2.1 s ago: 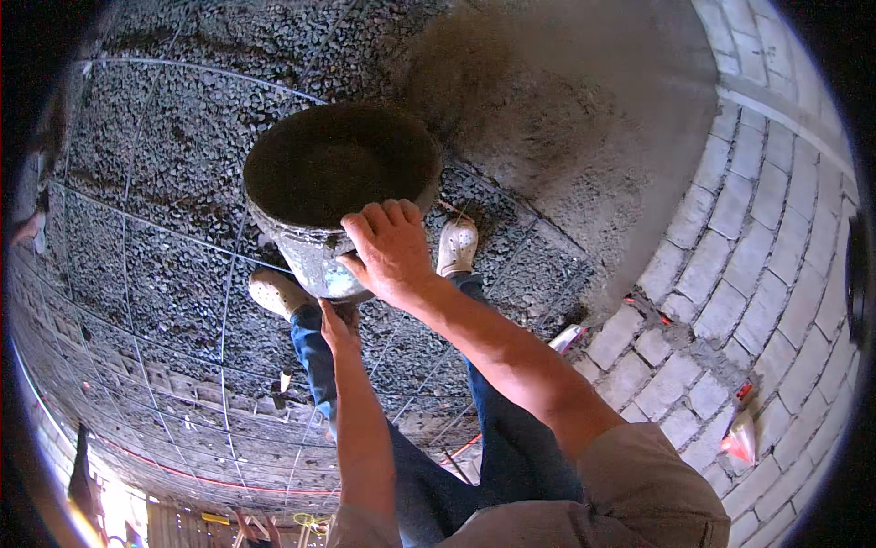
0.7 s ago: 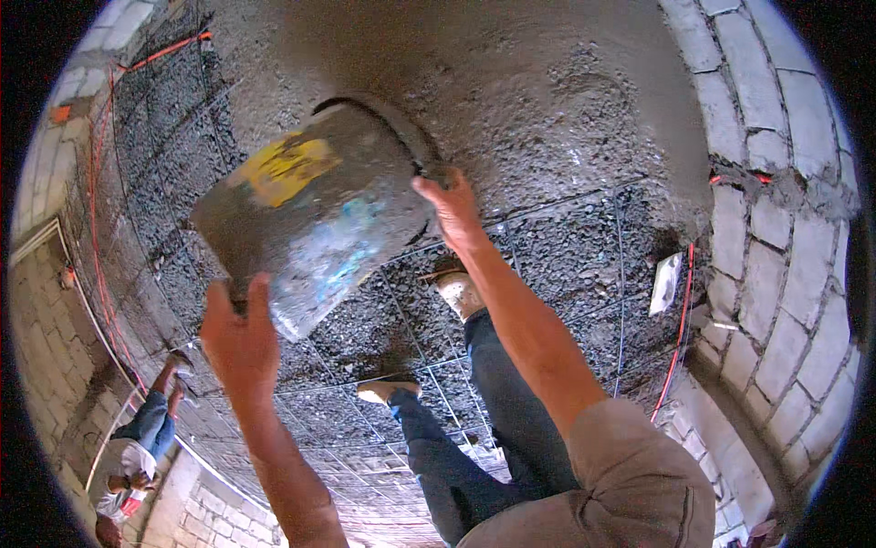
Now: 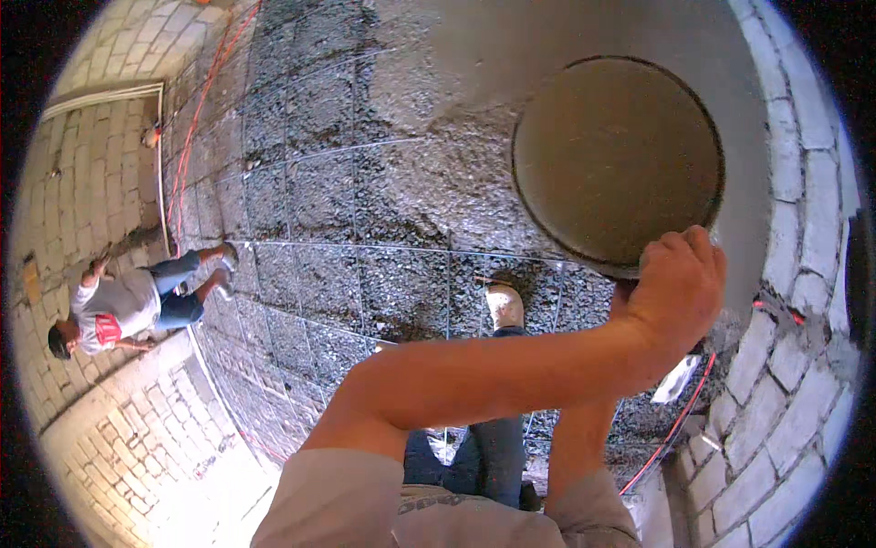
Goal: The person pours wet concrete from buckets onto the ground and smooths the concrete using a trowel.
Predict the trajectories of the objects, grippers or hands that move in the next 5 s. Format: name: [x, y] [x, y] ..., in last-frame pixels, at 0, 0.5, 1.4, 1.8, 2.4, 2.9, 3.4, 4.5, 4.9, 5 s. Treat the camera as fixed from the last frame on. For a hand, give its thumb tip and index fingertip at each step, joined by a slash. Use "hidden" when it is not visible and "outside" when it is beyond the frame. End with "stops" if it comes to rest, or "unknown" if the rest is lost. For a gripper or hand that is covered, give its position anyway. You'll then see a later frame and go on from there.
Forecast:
grey bucket with yellow label: [617, 164] [562, 147] [315, 266] [307, 286] stops
left hand: [688, 274]/[683, 262] [632, 265]/[624, 241] [269, 330]/[262, 334] [339, 414]/[339, 413] [354, 439]/[357, 440] [466, 488]/[478, 490] [441, 515]/[452, 510] outside outside outside/[350, 542]
right hand: [630, 248]/[617, 230] [571, 230]/[558, 217] [330, 264]/[344, 247] [310, 324]/[298, 317] [294, 384]/[283, 371] [514, 264]/[510, 227] [391, 310]/[380, 288] outside/[254, 536] [300, 544]/[265, 519] [329, 485]/[303, 454]

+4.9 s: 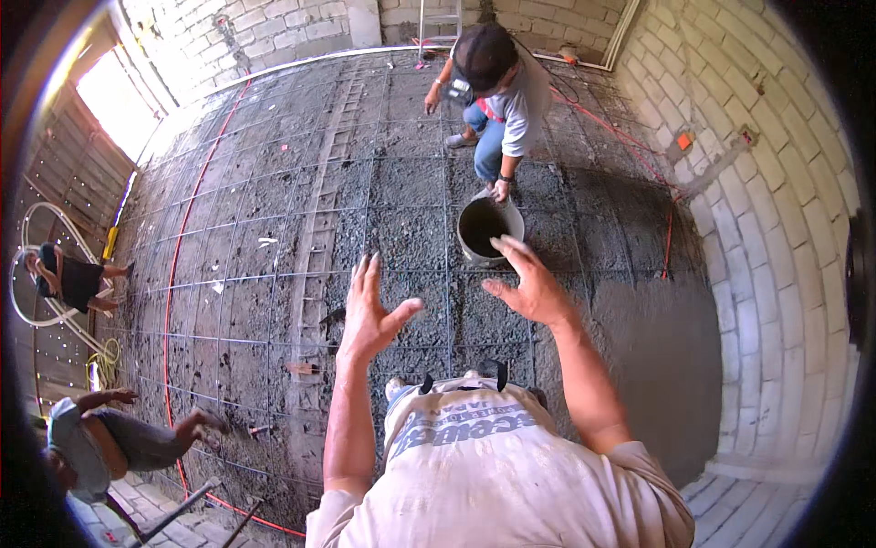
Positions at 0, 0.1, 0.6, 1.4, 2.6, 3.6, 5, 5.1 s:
left hand: [420, 308]/[371, 261] [394, 327]/[356, 300] [403, 346]/[372, 324] [361, 432]/[358, 445] [397, 498]/[395, 510] [337, 472]/[326, 475] [317, 464]/[307, 463] [316, 460]/[305, 457]
right hand: [490, 287]/[502, 244] [510, 310]/[523, 286] [545, 336]/[558, 324] [560, 397]/[563, 404] [547, 324]/[551, 325] [533, 419]/[543, 415] [502, 456]/[509, 454] [500, 454]/[506, 452]

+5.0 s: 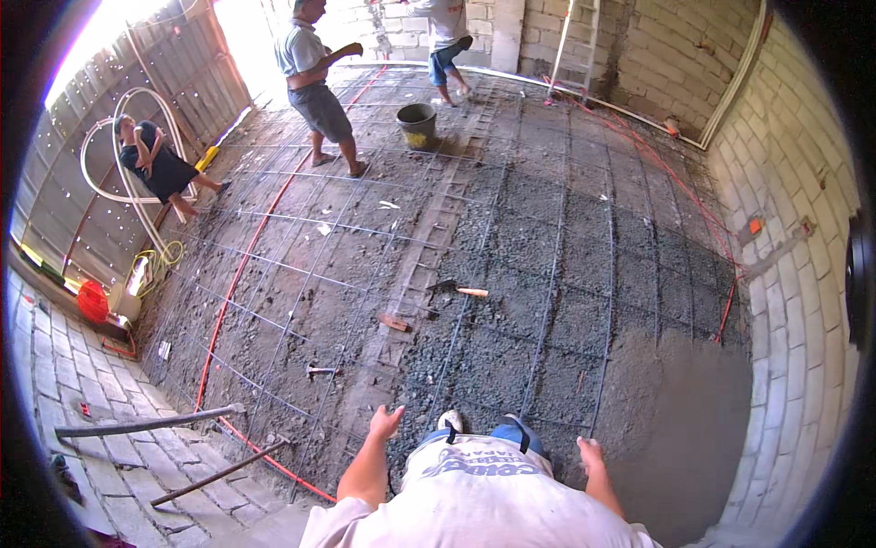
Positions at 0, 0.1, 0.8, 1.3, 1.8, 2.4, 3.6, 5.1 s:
left hand: [402, 406]/[384, 407] [404, 401]/[385, 400] [416, 373]/[395, 369] [438, 387]/[412, 385] [501, 372]/[479, 361] [552, 404]/[552, 362] [524, 406]/[532, 383] [462, 365]/[446, 362]
right hand: [577, 437]/[579, 439] [577, 434]/[579, 436] [590, 446]/[600, 448] [597, 441]/[600, 444] [594, 469]/[592, 474] [590, 467]/[588, 469] outside/[529, 544] [555, 506]/[555, 509]

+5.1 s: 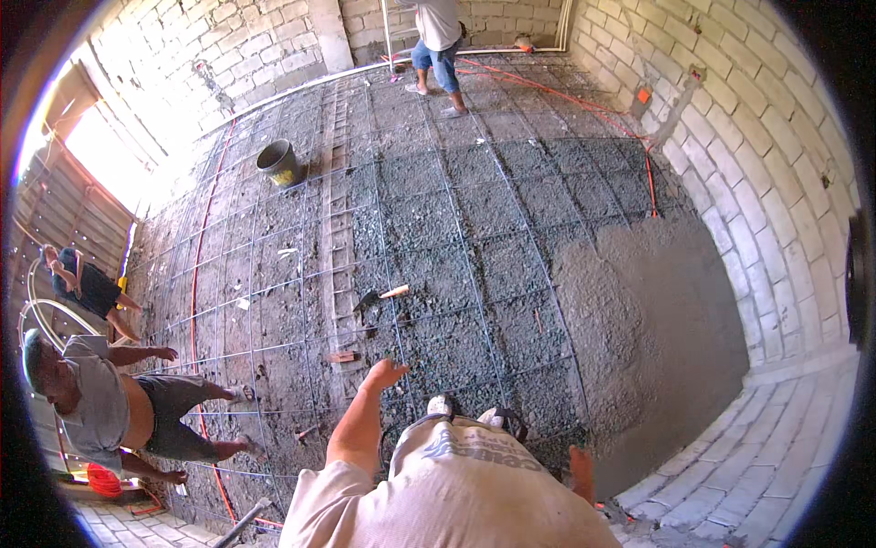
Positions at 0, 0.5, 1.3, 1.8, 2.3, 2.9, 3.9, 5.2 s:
left hand: [409, 368]/[396, 371] [401, 376]/[392, 383] [404, 380]/[393, 385] [404, 378]/[394, 384] [434, 345]/[418, 330] [493, 354]/[469, 312] [505, 392]/[485, 368] [504, 333]/[507, 317]
right hand: [571, 448]/[574, 449] [571, 461]/[570, 459] [584, 454]/[586, 451] [586, 454]/[590, 452] [594, 418]/[600, 416] [630, 345]/[642, 329] [581, 414]/[583, 409] [528, 489]/[525, 496]

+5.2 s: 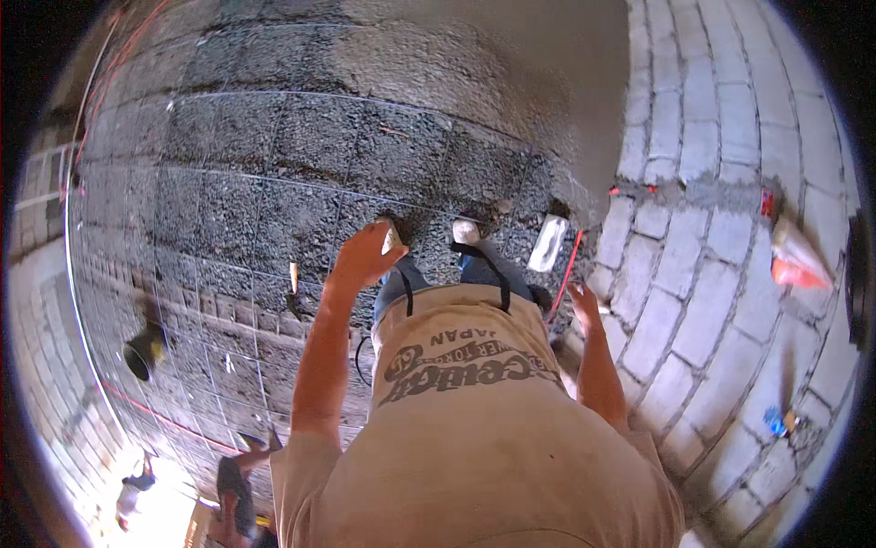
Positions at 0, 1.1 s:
left hand: [404, 248]/[384, 222] [482, 244]/[465, 218]

